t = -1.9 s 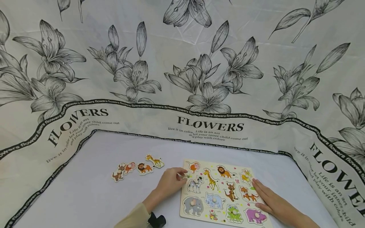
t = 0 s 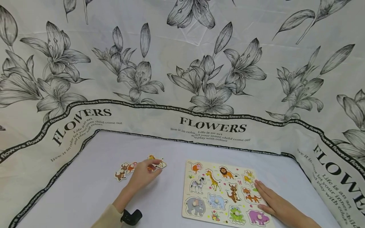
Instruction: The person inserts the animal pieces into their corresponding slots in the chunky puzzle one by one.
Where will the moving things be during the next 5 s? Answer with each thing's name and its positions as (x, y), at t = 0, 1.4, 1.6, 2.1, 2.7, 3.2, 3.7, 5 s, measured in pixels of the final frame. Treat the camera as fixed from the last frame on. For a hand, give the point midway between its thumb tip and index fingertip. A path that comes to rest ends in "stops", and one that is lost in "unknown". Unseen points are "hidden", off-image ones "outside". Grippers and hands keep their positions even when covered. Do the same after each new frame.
left hand: (167, 165) (144, 168) (142, 168) (134, 164) (129, 167) (129, 170) stops

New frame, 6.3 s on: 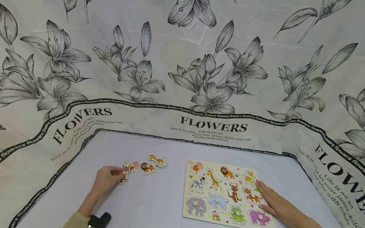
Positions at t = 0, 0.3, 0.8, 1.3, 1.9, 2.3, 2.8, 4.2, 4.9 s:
brown kangaroo puzzle piece: (124, 174) (126, 175) (132, 177) (140, 178) (151, 176) (159, 176) (169, 177) (192, 179) (205, 182)
left hand: (130, 172) (132, 174) (138, 175) (146, 176) (158, 175) (166, 175) (175, 175) (198, 178) (210, 180)

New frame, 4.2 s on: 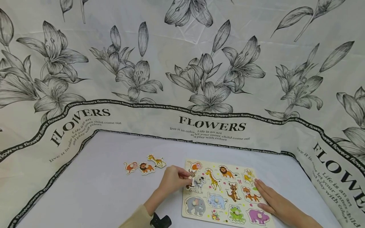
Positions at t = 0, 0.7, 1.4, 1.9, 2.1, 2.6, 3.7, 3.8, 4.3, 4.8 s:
brown kangaroo puzzle piece: (190, 179) (203, 182) (212, 185) (218, 186) (220, 186) (225, 187) (232, 190) stops
left hand: (197, 178) (209, 180) (218, 183) (223, 184) (226, 185) (231, 186) (239, 189) stops

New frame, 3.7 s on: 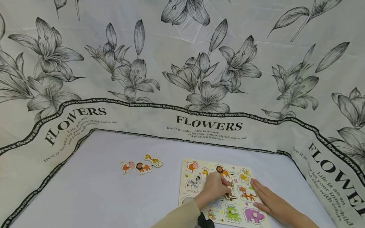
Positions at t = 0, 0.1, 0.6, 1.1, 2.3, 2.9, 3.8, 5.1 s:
left hand: (235, 188) (236, 189) (236, 190) (237, 189) (237, 189) (237, 190) (228, 184) (205, 168)

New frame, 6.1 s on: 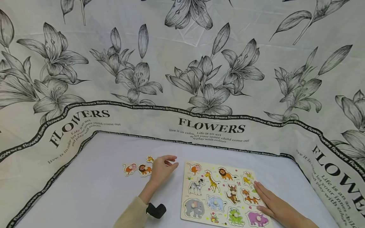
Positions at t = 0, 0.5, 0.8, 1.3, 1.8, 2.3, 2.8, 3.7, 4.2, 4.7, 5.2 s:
yellow giraffe puzzle piece: (152, 160) (152, 160) (152, 160) (152, 160) (152, 160) (158, 163) (157, 163) (157, 163) (159, 163) stops
left hand: (183, 160) (173, 158) (167, 158) (162, 158) (162, 159) (162, 160) (162, 160) (162, 160) (163, 159) stops

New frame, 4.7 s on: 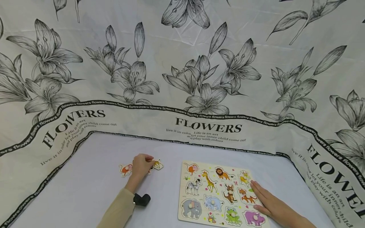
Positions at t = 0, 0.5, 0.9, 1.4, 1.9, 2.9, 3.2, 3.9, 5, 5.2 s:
yellow giraffe puzzle piece: (156, 163) (157, 164) (160, 165) (165, 170) (170, 171) (184, 174) (189, 175) (198, 178) (209, 183) (210, 183)
left hand: (160, 160) (162, 159) (165, 161) (170, 164) (175, 166) (189, 169) (194, 169) (203, 171) (214, 176) (214, 177)

